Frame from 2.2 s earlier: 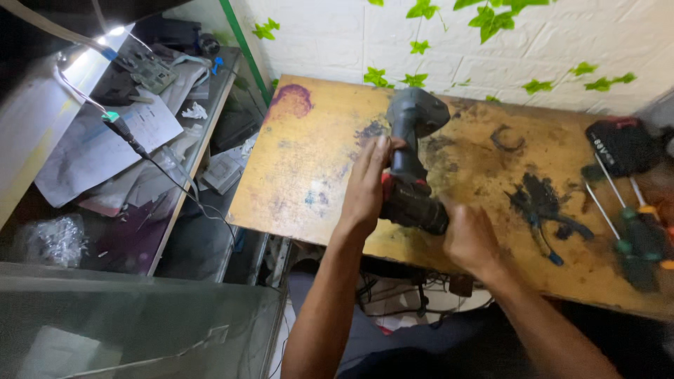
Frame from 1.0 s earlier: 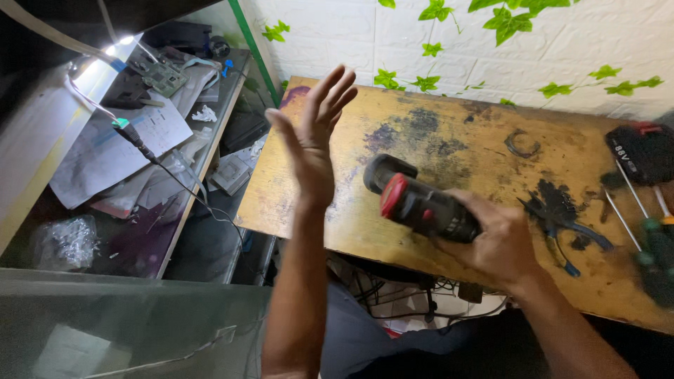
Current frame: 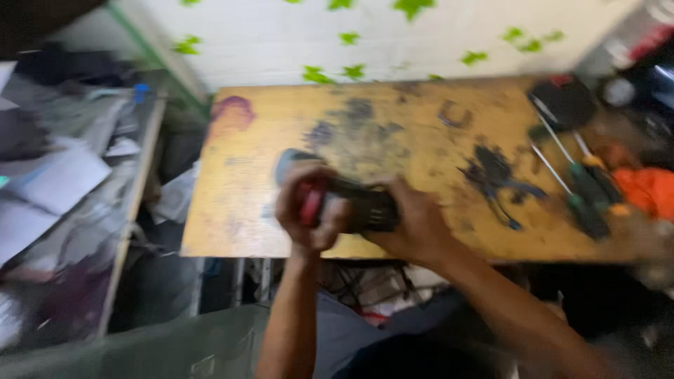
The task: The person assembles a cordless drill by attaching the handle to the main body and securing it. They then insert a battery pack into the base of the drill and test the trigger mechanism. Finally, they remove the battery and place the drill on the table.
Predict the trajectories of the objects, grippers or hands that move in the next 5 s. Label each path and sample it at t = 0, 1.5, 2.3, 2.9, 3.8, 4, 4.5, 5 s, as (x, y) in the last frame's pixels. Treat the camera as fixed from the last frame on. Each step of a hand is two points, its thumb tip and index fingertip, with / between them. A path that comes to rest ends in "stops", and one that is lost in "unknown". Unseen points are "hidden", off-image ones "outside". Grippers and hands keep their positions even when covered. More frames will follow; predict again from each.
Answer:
black and red cordless drill: (332, 200) (337, 211) (360, 201) (366, 193) (352, 220) (355, 221) (350, 238) (346, 239)
left hand: (345, 202)/(328, 172) (373, 195)/(355, 175) (354, 229)/(330, 156) (380, 219)/(333, 150) (370, 237)/(327, 178) (371, 235)/(329, 186) (364, 266)/(323, 200) (362, 259)/(323, 198)
right hand: (362, 231)/(375, 192) (363, 236)/(372, 233) (390, 229)/(399, 222) (394, 207)/(393, 189) (398, 207)/(408, 187) (406, 185)/(411, 183) (397, 220)/(398, 210) (391, 215)/(389, 206)

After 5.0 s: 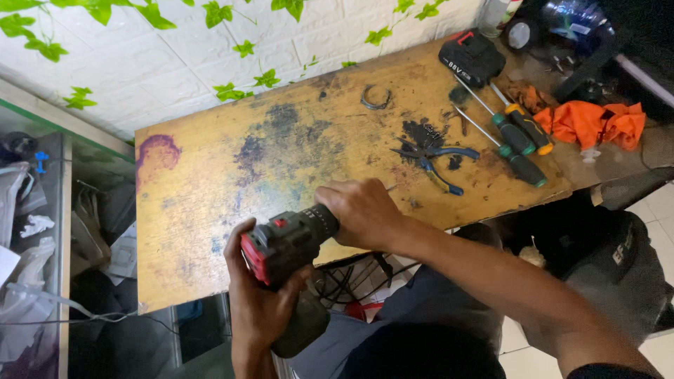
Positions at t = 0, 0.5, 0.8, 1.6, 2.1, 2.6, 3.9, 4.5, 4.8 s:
black and red cordless drill: (289, 256) (279, 206) (274, 200) (266, 192) (248, 184) (224, 196) (224, 197) (243, 188) (230, 185)
black 88V battery pack: (472, 58) (472, 58) (472, 58) (470, 39) (357, 157) (351, 171) (333, 212) (345, 234) (341, 224)
left hand: (307, 272)/(251, 223) (319, 234)/(311, 230) (299, 220)/(299, 226) (293, 210)/(299, 224) (271, 184)/(274, 190) (256, 191)/(262, 198) (261, 186)/(267, 193) (288, 195)/(283, 198) (272, 185)/(265, 194)
right hand: (331, 217)/(326, 209) (318, 176)/(318, 160) (324, 150)/(316, 90) (460, 55)/(476, 16) (375, 142)/(379, 131) (362, 146)/(370, 133) (336, 185)/(327, 162) (366, 143)/(326, 160) (388, 169)/(330, 169)

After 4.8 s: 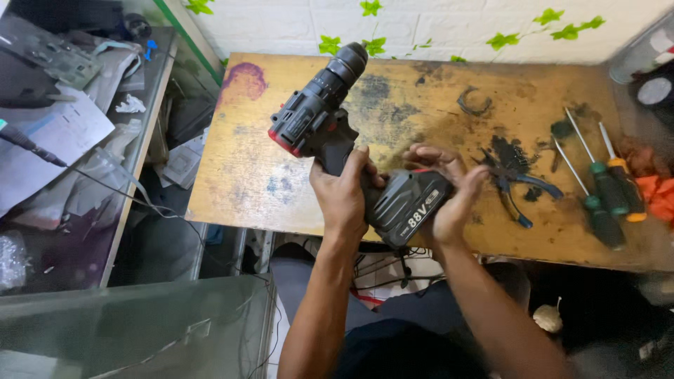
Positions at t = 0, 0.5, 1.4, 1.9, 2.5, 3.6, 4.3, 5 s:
black and red cordless drill: (326, 132) (327, 154) (322, 159) (320, 163) (327, 161) (379, 143) (381, 153) (390, 161)
black 88V battery pack: (418, 208) (427, 211) (423, 212) (426, 213) (429, 216) hidden (356, 212) (356, 213)
left hand: (366, 147)/(354, 153) (367, 157)/(375, 177) (360, 166)/(361, 144) (353, 166)/(337, 138) (364, 167)/(351, 143) (403, 201)/(347, 133) (365, 67)/(345, 72) (355, 70)/(340, 70)
right hand: (490, 172)/(424, 152) (456, 170)/(431, 166) (454, 174)/(425, 164) (459, 178)/(433, 168) (459, 180)/(436, 173) (354, 224)/(377, 149) (347, 196)/(346, 154) (347, 178)/(350, 163)

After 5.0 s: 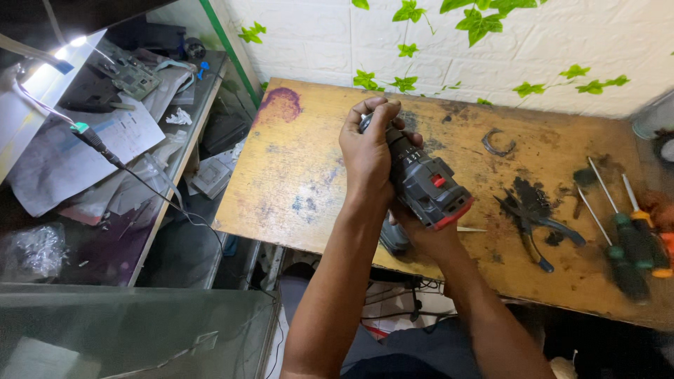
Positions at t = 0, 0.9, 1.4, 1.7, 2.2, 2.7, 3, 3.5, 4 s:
black and red cordless drill: (421, 189) (447, 158) (445, 133) (435, 135) (422, 146) (421, 155) (420, 156) (423, 159) (426, 159)
black 88V battery pack: (393, 236) (399, 230) (402, 192) (399, 189) (395, 195) (392, 198) stops
left hand: (397, 104)/(382, 103) (397, 100)/(404, 100) (400, 129)/(396, 94) (390, 134)/(388, 101) (374, 150)/(374, 108) (374, 165)/(372, 126) (374, 166)/(372, 127) (384, 175)/(380, 130) (369, 166)/(380, 132)
right hand: (379, 202)/(381, 188) (420, 174)/(410, 178) (422, 160)/(414, 156) (415, 162)/(403, 156) (402, 175)/(396, 164) (398, 183)/(395, 174) (396, 186)/(388, 172) (396, 188)/(391, 178) (393, 193)/(406, 166)

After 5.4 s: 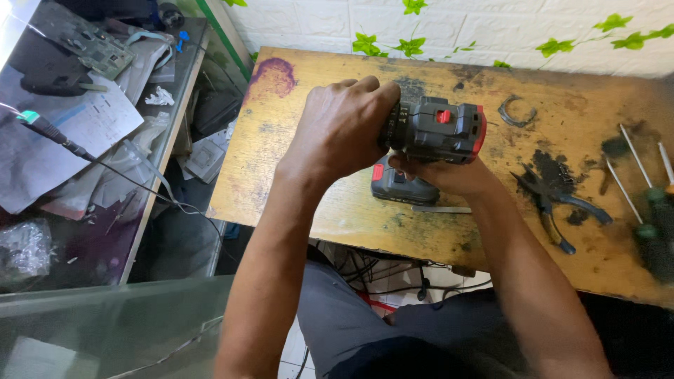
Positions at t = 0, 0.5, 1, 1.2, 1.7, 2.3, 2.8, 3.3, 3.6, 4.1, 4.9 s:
left hand: (374, 138)/(383, 111) (353, 138)/(357, 106) (352, 138)/(354, 110) (352, 139)/(354, 112) (353, 140)/(358, 111) (358, 141)/(363, 121) (368, 140)/(367, 114) stops

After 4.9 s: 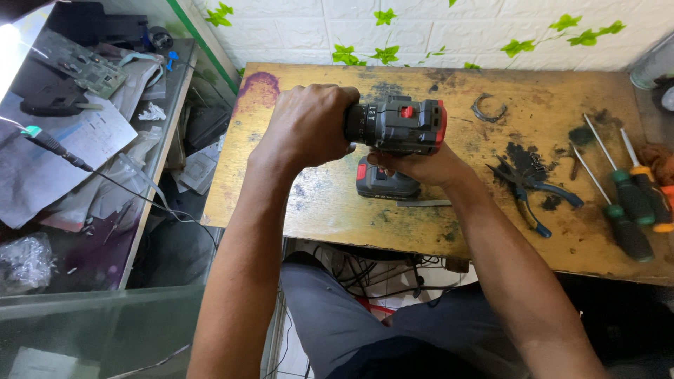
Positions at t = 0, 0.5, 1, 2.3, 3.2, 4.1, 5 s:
left hand: (345, 141)/(347, 119) (348, 139)/(347, 118) (349, 142)/(345, 119) (349, 143)/(346, 119) (351, 142)/(345, 118) (422, 105)/(392, 89) (412, 101)/(395, 104)

